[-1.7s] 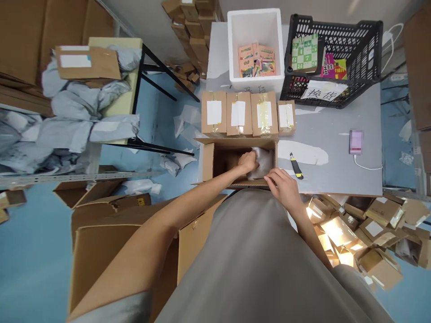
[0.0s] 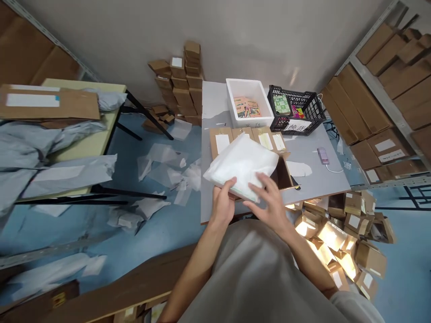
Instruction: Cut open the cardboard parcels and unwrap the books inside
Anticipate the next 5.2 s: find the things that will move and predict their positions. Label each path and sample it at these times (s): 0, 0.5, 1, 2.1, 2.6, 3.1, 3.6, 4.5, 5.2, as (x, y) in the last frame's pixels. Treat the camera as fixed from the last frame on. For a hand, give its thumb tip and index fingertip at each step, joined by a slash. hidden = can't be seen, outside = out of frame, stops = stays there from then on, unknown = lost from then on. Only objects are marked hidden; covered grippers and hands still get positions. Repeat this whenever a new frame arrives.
light green paperback book: hidden hidden hidden hidden (284, 159) (271, 174) (282, 168) stops
white foam wrapping sheet: (242, 166) (263, 165) (276, 165) (280, 157) (288, 154) (283, 161) (291, 156) (293, 162) (294, 165)
left hand: (238, 176)/(232, 166) (254, 191)/(248, 173) (297, 183)/(275, 168) (271, 162)/(263, 153) (290, 166)/(278, 162) (262, 173)/(252, 163) (258, 168)/(247, 164) (278, 180)/(261, 166) (290, 171)/(276, 164)
right hand: (251, 195)/(252, 178) (273, 176)/(268, 168) (281, 184)/(275, 172) (306, 160)/(292, 160) (282, 183)/(274, 173) (298, 157)/(290, 150) (307, 172)/(299, 167) (307, 173)/(292, 160) (289, 192)/(285, 177)

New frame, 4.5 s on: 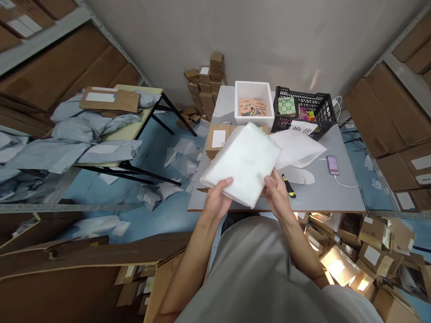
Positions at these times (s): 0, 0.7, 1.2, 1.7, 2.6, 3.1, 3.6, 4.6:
light green paperback book: (244, 165) (242, 164) (244, 174) (261, 159) (234, 177) (242, 173) (240, 169) (243, 181)
white foam wrapping sheet: (259, 160) (254, 162) (255, 169) (265, 163) (265, 171) (251, 170) (270, 156) (260, 180)
left hand: (232, 176)/(227, 160) (240, 167)/(238, 159) (229, 168)/(235, 163) (244, 165)/(233, 152) (222, 178)/(228, 170) (235, 175)/(232, 164) (238, 174)/(239, 175) (225, 174)/(229, 165)
right hand: (265, 174)/(265, 160) (240, 192)/(242, 175) (269, 168)/(260, 167) (263, 175)/(263, 172) (304, 161)/(304, 164) (254, 177)/(252, 173) (243, 193)/(250, 171) (255, 184)/(251, 182)

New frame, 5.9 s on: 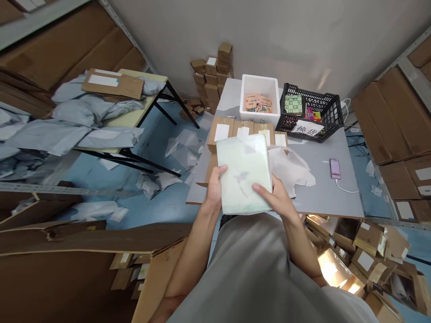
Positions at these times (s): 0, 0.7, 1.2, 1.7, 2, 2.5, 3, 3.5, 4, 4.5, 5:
light green paperback book: (244, 174) (239, 166) (241, 170) (247, 171) (246, 162) (236, 169) (246, 168) (244, 154) (238, 170) (233, 167) (225, 165)
white foam wrapping sheet: (261, 171) (264, 163) (277, 165) (280, 170) (273, 159) (282, 162) (283, 171) (275, 167) (277, 166) (272, 161) (260, 154)
left hand: (228, 165)/(235, 161) (238, 169)/(238, 171) (220, 165)/(229, 160) (231, 164)/(239, 160) (254, 180)/(241, 164) (222, 169)/(218, 167) (231, 164)/(236, 162) (257, 169)/(242, 157) (232, 157)/(235, 159) (219, 157)/(227, 155) (217, 151)/(225, 154)
right hand: (254, 182)/(251, 175) (247, 188)/(248, 172) (301, 163)/(301, 164) (256, 178)/(253, 177) (248, 185)/(250, 165) (281, 165)/(278, 162) (264, 169)/(258, 167) (240, 187)/(239, 167) (261, 165)/(255, 164) (279, 154)/(281, 153) (225, 174)/(234, 169)

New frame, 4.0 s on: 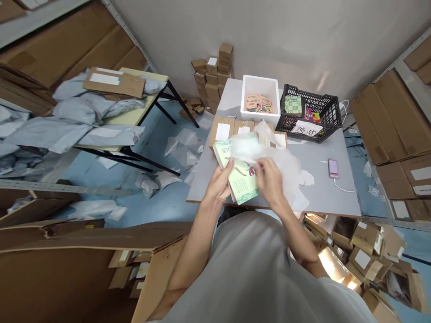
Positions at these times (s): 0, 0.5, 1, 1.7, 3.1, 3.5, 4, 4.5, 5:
light green paperback book: (239, 168) (234, 165) (226, 163) (230, 159) (252, 144) (250, 144) (250, 142) (244, 127) (245, 124)
white foam wrapping sheet: (277, 164) (272, 159) (261, 152) (219, 151) (279, 160) stops
left hand: (234, 155)/(236, 157) (221, 155)/(228, 154) (219, 149)/(226, 153) (212, 152)/(213, 145) (242, 145)/(242, 146) (223, 142)/(238, 145) (223, 139)/(236, 141) (225, 133)/(232, 135) (236, 143)/(245, 137)
right hand: (261, 163)/(256, 163) (279, 153)/(280, 152) (227, 171)/(235, 167) (226, 173)/(239, 171) (262, 149)/(263, 140) (261, 148)/(262, 141) (257, 149)/(260, 144) (255, 134)/(267, 124) (232, 142)/(249, 127)

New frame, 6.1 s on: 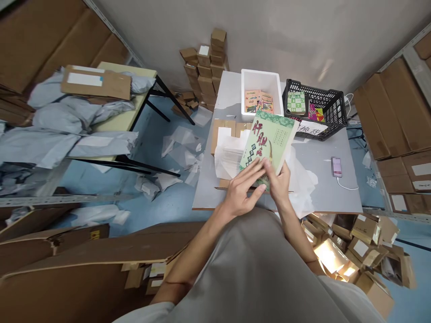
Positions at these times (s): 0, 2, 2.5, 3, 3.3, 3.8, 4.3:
light green paperback book: (267, 146) (238, 149) (229, 159) (242, 150) (234, 150) (235, 147) (242, 145)
left hand: (267, 187)/(270, 170) (244, 165)/(251, 160) unknown
right hand: (263, 162)/(264, 150) (230, 175)/(225, 159) (217, 185)/(208, 173) (245, 174)/(251, 153) (256, 164)/(254, 142) (259, 158)/(254, 139) (246, 162)/(251, 144)

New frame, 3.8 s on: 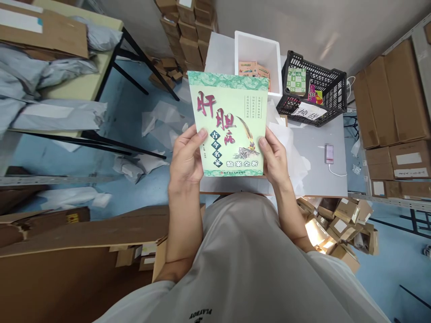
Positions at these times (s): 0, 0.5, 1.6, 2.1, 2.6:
light green paperback book: (230, 125) (238, 123) (275, 118) (318, 107) (319, 94)
left hand: (209, 129)/(211, 124) (244, 135)/(235, 121) (280, 117)/(266, 115) (319, 131)/(319, 124) (318, 122)/(312, 114)
right hand: (259, 138)/(252, 117) (243, 143)/(248, 124) (265, 156)/(273, 135) (331, 115)/(323, 117) (324, 90)/(320, 93)

